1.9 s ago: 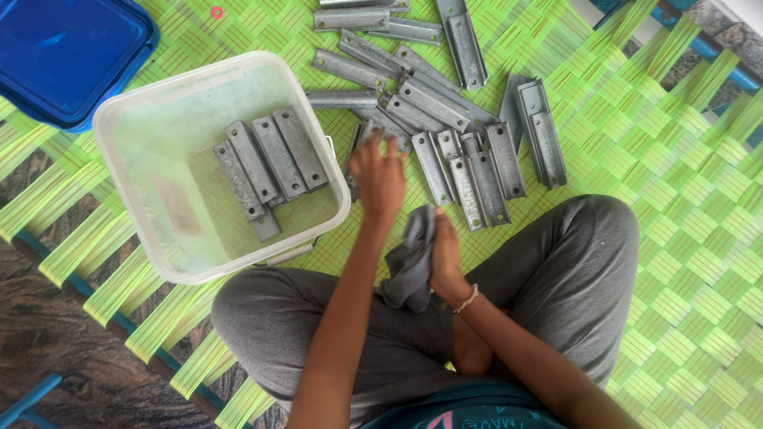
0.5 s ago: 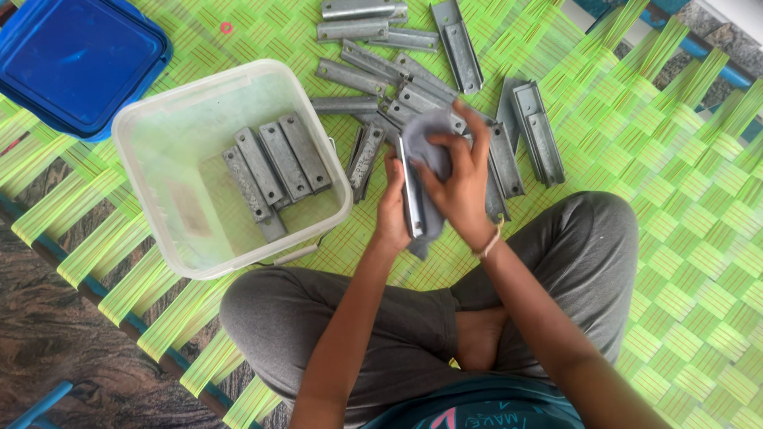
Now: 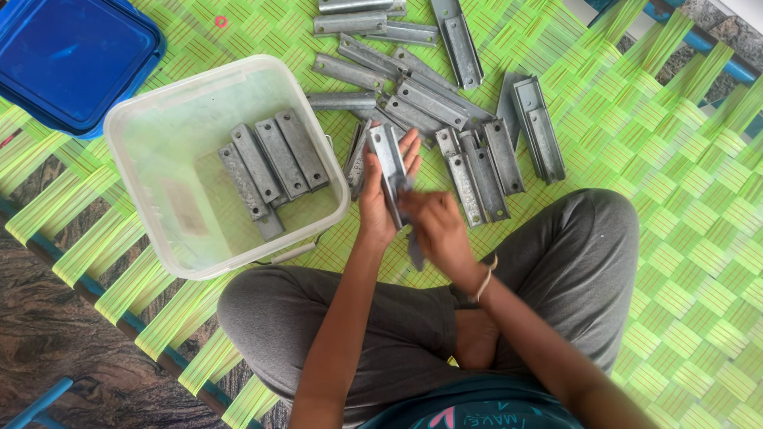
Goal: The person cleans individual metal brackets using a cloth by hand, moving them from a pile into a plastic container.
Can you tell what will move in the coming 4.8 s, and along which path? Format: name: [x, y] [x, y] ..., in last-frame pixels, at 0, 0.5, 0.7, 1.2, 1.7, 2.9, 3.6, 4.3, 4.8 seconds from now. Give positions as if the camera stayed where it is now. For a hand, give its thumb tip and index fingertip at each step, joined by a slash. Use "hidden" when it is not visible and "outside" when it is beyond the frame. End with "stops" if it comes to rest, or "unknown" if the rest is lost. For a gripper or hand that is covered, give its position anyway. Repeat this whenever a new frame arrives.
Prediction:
grey cloth: [415, 232] [423, 188] [411, 233] [413, 208] [410, 232] [427, 226] [399, 259] [413, 234] [407, 255]
metal bracket: [390, 173] [382, 174] [387, 168] [379, 172] [390, 184] [418, 178] [390, 185] [393, 181] [395, 178]
left hand: [367, 157]/[379, 124] [357, 160]/[365, 123] [362, 156]/[373, 123] [352, 156]/[363, 124] [372, 166]/[383, 136] [407, 169]/[424, 152] [379, 157]/[393, 127] [386, 166]/[416, 145] [364, 169]/[395, 134]
right hand: [416, 217]/[403, 203] [409, 217]/[390, 198] [412, 207]/[394, 192] [405, 228]/[389, 202] [406, 181]/[391, 156] [439, 178]/[428, 163] [423, 264]/[406, 246] [393, 169]/[380, 146] [398, 209]/[386, 189]

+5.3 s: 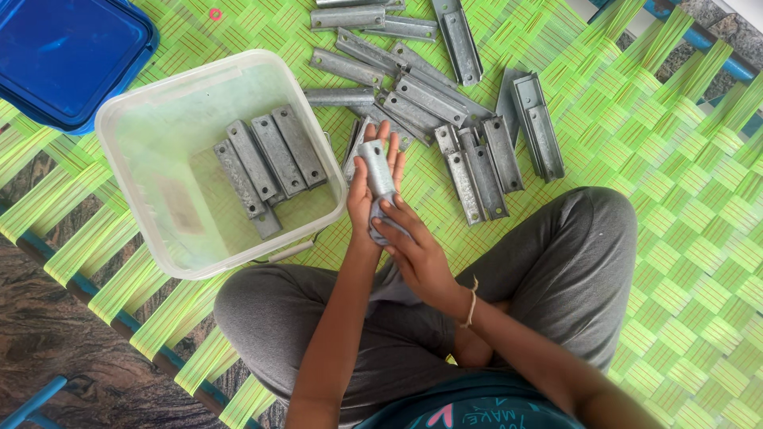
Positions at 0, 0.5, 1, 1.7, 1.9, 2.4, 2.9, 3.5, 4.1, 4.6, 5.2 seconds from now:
grey cloth: [386, 244] [412, 247] [407, 267] [409, 261] [408, 259] [438, 248] [433, 253] [411, 252] [414, 238] [400, 237] [404, 244]
metal bracket: [379, 179] [392, 171] [403, 164] [370, 136] [372, 135] [365, 146] stops
metal bracket: [465, 188] [465, 188] [465, 188] [465, 188] [465, 188] [467, 184] [427, 206] [417, 159] [384, 175] [390, 201] [391, 204]
metal bracket: [447, 139] [447, 139] [447, 139] [447, 139] [447, 139] [447, 139] [440, 159] [437, 153] stops
left hand: [355, 160]/[371, 127] [397, 170]/[414, 151] [425, 175]/[373, 134] [368, 157]/[351, 123] [383, 160]/[359, 128] [470, 203]/[468, 197] [435, 198]/[421, 194] [397, 160]/[425, 164] [356, 170]/[393, 173] [374, 176]/[391, 163] [373, 177]/[393, 165]
right hand: [387, 240]/[375, 219] [410, 173]/[408, 142] [409, 222]/[406, 199] [402, 227]/[400, 207] [409, 220]/[409, 201] [429, 222]/[433, 206] [427, 218]/[430, 202] [413, 214]/[417, 177] [390, 239]/[383, 213] [392, 181]/[385, 155] [391, 180]/[381, 154]

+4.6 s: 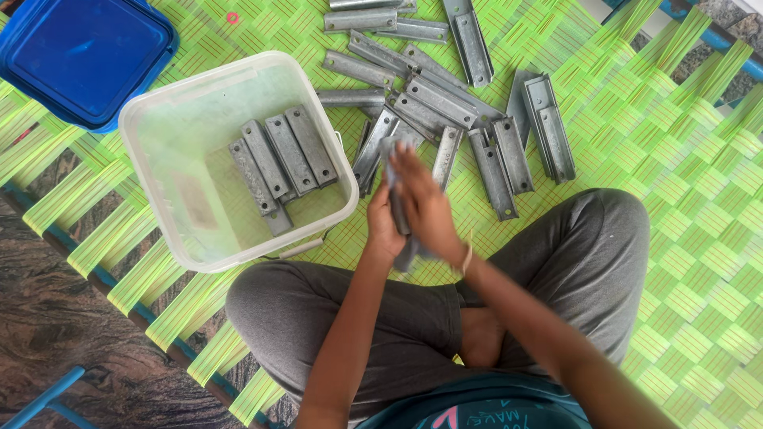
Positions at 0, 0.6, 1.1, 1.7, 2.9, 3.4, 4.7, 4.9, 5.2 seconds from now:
grey cloth: [408, 238] [411, 245] [431, 227] [440, 207] [405, 202] [432, 213] [440, 210] [427, 194] [417, 196]
metal bracket: [398, 203] [399, 205] [412, 211] hidden [400, 124] [426, 122] [430, 106] [408, 79] [410, 71]
left hand: [382, 179]/[399, 165] [382, 179]/[402, 167] [391, 177]/[414, 173] [448, 188]/[421, 188] [371, 153]/[400, 141] [414, 159]/[414, 147] [422, 161]/[416, 145] [389, 144]/[379, 126] [378, 137]/[374, 118]
right hand: [400, 183]/[393, 157] [399, 181]/[389, 156] [393, 154]/[396, 138] [434, 113]/[436, 140] [403, 209]/[395, 183] [422, 156]/[423, 136] [432, 149]/[429, 134] [406, 201]/[399, 171] [416, 197]/[400, 172]

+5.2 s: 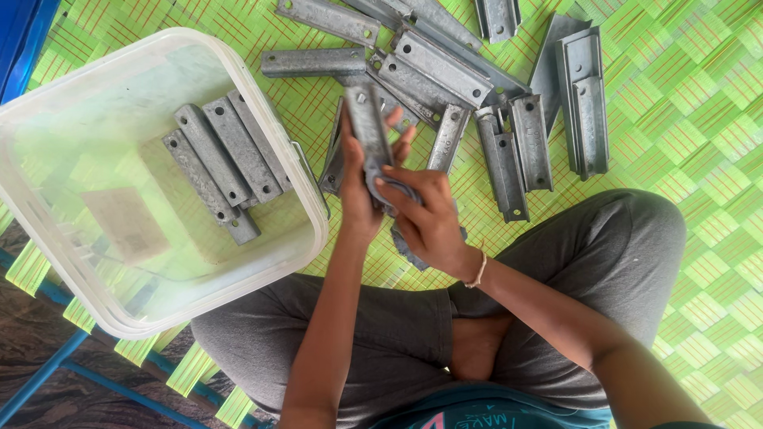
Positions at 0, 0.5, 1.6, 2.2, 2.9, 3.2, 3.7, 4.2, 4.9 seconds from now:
grey cloth: [403, 214] [409, 272] [417, 267] [428, 211] [435, 223] [423, 204] [424, 205] [439, 204] [439, 213]
metal bracket: [371, 133] [411, 166] [376, 182] stops
metal bracket: [447, 142] [447, 142] [453, 148] [423, 147] [428, 154] [416, 149] [409, 145] [437, 188] [431, 189]
left hand: [349, 143]/[347, 98] [408, 197]/[409, 155] [451, 173]/[429, 149] [399, 156]/[402, 142] [405, 155]/[416, 140] [375, 158]/[396, 130] [362, 163]/[385, 130] [406, 175]/[419, 138] [408, 175]/[418, 140]
right hand: [402, 210]/[381, 186] [371, 346]/[358, 333] [373, 328]/[358, 313] [434, 168]/[441, 135] [438, 164]/[435, 135] [423, 183]/[429, 162] [407, 197]/[415, 182] [437, 153]/[449, 139] [436, 155]/[443, 137]

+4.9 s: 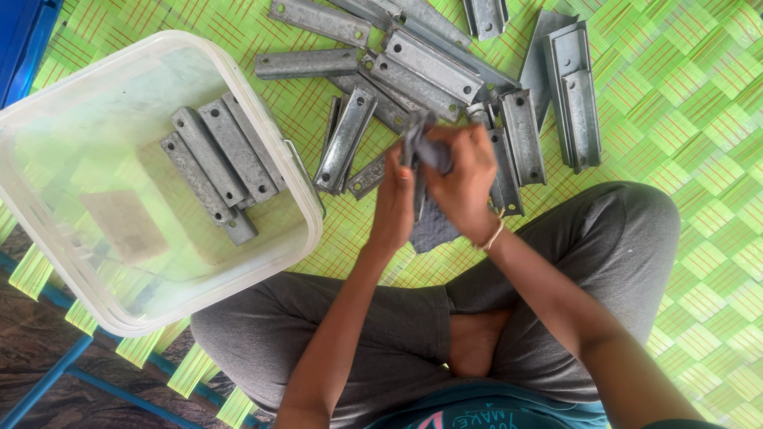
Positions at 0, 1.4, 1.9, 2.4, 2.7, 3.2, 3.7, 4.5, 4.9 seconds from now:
grey cloth: [433, 209] [415, 200] [418, 196] [435, 191] [435, 197] [425, 231] [423, 231] [412, 214] [408, 262]
metal bracket: [415, 176] [384, 158] [407, 190] [412, 194] [355, 154] [403, 202] [404, 178] [351, 160] [392, 161]
left hand: [401, 171]/[412, 138] [375, 163]/[382, 134] [389, 169]/[400, 158] [398, 165]/[411, 150] [309, 155]/[347, 128] [357, 176]/[397, 143] [371, 173]/[406, 148] [324, 144]/[337, 126] [412, 172]/[387, 164]
right hand: [429, 152]/[435, 133] [411, 179]/[409, 157] [411, 165]/[406, 146] [414, 148]/[408, 131] [378, 219]/[365, 209] [397, 169]/[391, 156] [389, 184]/[387, 176] [380, 198]/[378, 160] [393, 199]/[381, 200]

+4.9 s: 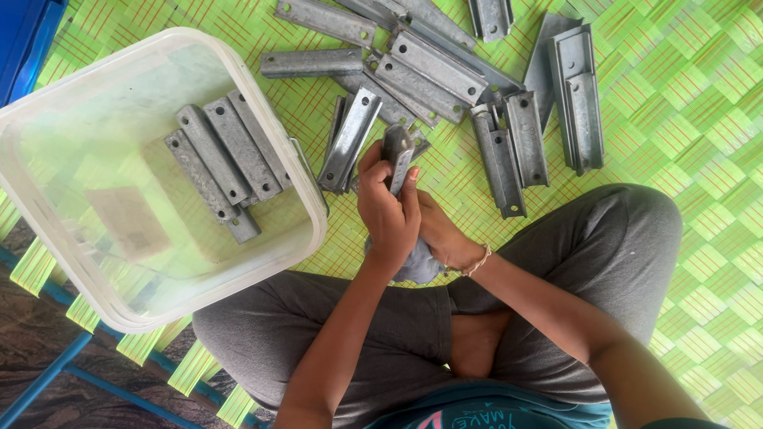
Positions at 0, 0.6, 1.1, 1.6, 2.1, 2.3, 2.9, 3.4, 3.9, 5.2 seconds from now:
grey cloth: [411, 262] [432, 208] [426, 236] [436, 222] [470, 176] [465, 176] [443, 207] [448, 192] [427, 215] [450, 204]
metal bracket: [398, 161] [380, 171] [398, 184] [390, 158] [413, 154] stops
metal bracket: [420, 88] [420, 88] [420, 88] [420, 88] [420, 88] [420, 88] [422, 88] [460, 111] [388, 152] [369, 139]
left hand: [417, 172]/[393, 164] [356, 155]/[362, 136] [377, 166]/[410, 160] [416, 170]/[375, 115] [398, 162]/[413, 135] [392, 156]/[402, 128] [400, 146]/[402, 127] [399, 149]/[412, 138] [372, 147]/[370, 119] [355, 155]/[353, 119]
right hand: [397, 199]/[385, 200] [443, 170]/[427, 134] [406, 171]/[405, 159] [430, 176]/[418, 170] [517, 120]/[507, 113] [500, 124]/[491, 118] [433, 134]/[430, 117] [448, 111]/[452, 104] [410, 181]/[423, 167] [400, 210]/[385, 191]

